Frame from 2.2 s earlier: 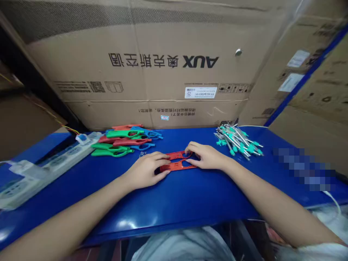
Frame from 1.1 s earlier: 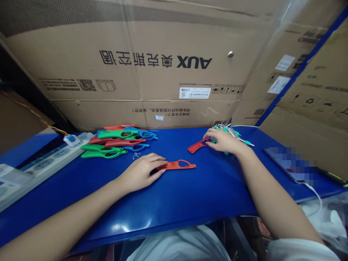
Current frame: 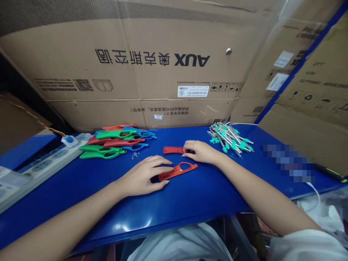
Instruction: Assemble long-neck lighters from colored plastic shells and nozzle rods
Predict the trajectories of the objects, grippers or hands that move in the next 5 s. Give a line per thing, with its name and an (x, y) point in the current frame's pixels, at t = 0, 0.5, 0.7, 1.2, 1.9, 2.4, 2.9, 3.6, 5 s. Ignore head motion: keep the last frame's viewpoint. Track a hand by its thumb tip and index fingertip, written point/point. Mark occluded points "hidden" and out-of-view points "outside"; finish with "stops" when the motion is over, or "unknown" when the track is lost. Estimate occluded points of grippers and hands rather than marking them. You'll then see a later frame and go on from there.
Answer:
red lighter shell half: (179, 150) (172, 153) stops
orange-red lighter shell half: (177, 171) (176, 169) (174, 167) (172, 165) (172, 164) stops
metal nozzle rod with teal tip and wires: hidden hidden hidden hidden (218, 126) (189, 145) (182, 160) (180, 163) (178, 164)
left hand: (166, 182)/(175, 171) (165, 178)/(172, 168) (165, 175)/(171, 167) (164, 172)/(169, 165) (163, 170)/(169, 165) (169, 156)/(166, 137) (168, 162)/(171, 161) (169, 168)/(174, 166) (169, 166)/(172, 162)
right hand: (183, 155)/(185, 155) (213, 133)/(217, 131) (223, 138)/(226, 134) (224, 138)/(222, 135) (218, 127)/(218, 127) (183, 147)/(183, 147) (180, 161)/(175, 160) stops

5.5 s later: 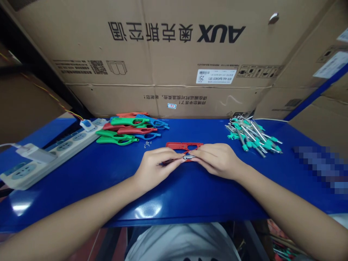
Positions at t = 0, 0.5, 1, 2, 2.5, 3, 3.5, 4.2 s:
metal nozzle rod with teal tip and wires: (194, 157) (199, 160) (208, 149) (211, 149) (213, 154) (214, 159) stops
left hand: (183, 161)/(185, 159) (186, 167)/(189, 166) (182, 151)/(187, 154) (179, 155)/(183, 153) (179, 155)/(183, 154) stops
right hand: (195, 159)/(191, 155) (189, 169)/(198, 166) (196, 151)/(213, 156) (202, 153)/(214, 154) (210, 156)/(209, 157) (210, 162)/(212, 161) (209, 164)/(212, 162) (204, 161)/(214, 159)

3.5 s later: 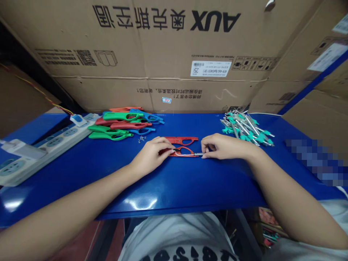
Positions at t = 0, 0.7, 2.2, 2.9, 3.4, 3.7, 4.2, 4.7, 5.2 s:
metal nozzle rod with teal tip and wires: (207, 154) (207, 153) (206, 153) (206, 153) (205, 152) (206, 151) (210, 148) stops
left hand: (175, 150)/(177, 151) (174, 151)/(178, 150) (174, 151)/(176, 151) (173, 151)/(176, 151) (174, 159)/(177, 155) (172, 160)/(177, 153) (177, 161)/(181, 152) (177, 162)/(183, 155) (174, 162)/(179, 156)
right hand: (202, 157)/(206, 156) (198, 155)/(208, 153) (189, 153)/(190, 154) (192, 165)/(194, 160) (190, 165)/(192, 161) (189, 171)/(192, 161) (185, 160)/(187, 153) (187, 162)/(187, 155) (190, 164)/(184, 160)

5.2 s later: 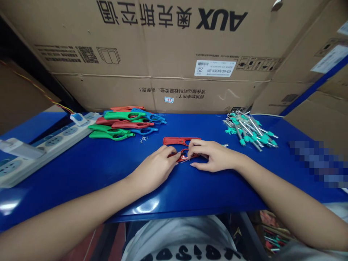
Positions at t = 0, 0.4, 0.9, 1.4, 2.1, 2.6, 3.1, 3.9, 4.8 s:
left hand: (178, 163)/(182, 157) (179, 162)/(187, 160) (178, 161)/(183, 162) (178, 161)/(183, 164) (179, 162)/(186, 163) stops
right hand: (194, 165)/(188, 161) (195, 165)/(196, 162) (190, 155)/(192, 156) (194, 157)/(194, 159) (193, 158)/(190, 161) (194, 159)/(190, 162) (200, 157)/(195, 160) (199, 158)/(193, 161) (196, 161)/(187, 162)

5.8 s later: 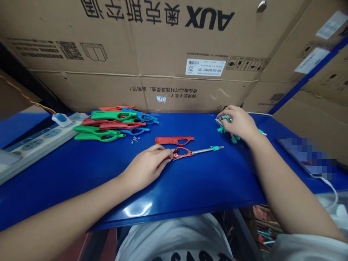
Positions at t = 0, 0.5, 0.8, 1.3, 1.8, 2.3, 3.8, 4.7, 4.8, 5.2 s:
teal plastic trigger: hidden (213, 130) (206, 133) (184, 149) (182, 152) (177, 155) stops
left hand: (170, 158)/(172, 160) (168, 160)/(172, 160) (166, 161)/(174, 158) (169, 160)/(175, 155) (169, 161)/(175, 156) (170, 161)/(174, 156) (171, 161)/(175, 156) stops
right hand: (223, 120)/(217, 119) (215, 131)/(211, 130) (207, 135)/(209, 135) (190, 151)/(191, 152) (189, 153)/(188, 155) (183, 155)/(182, 157) (178, 157)/(180, 155) (179, 157)/(180, 156) (178, 158)/(180, 155) (178, 159)/(177, 153)

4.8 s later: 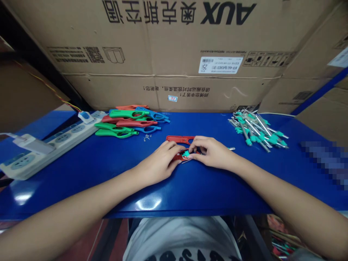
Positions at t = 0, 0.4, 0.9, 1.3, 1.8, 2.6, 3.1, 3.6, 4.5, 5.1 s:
teal plastic trigger: (186, 154) (186, 155) (186, 156) (187, 156) (187, 155) (193, 153) (192, 153) (193, 153) (193, 154) (190, 155)
small clear gas tank: hidden hidden hidden hidden hidden hidden hidden hidden (210, 121) (173, 142)
left hand: (181, 159)/(187, 153) (182, 160)/(186, 152) (186, 157)/(183, 159) (186, 157)/(183, 158) (183, 155)/(184, 158) (182, 160)/(189, 151) (180, 159)/(190, 150) (180, 159)/(188, 150) (186, 150)/(187, 138) (178, 134)/(177, 144)
right hand: (189, 156)/(190, 154) (189, 158)/(187, 152) (190, 161)/(186, 154) (192, 159)/(187, 155) (193, 158)/(186, 153) (199, 159)/(191, 151) (239, 116)/(237, 117) (245, 115)/(249, 112) (209, 124)/(212, 124) (194, 167)/(192, 165)

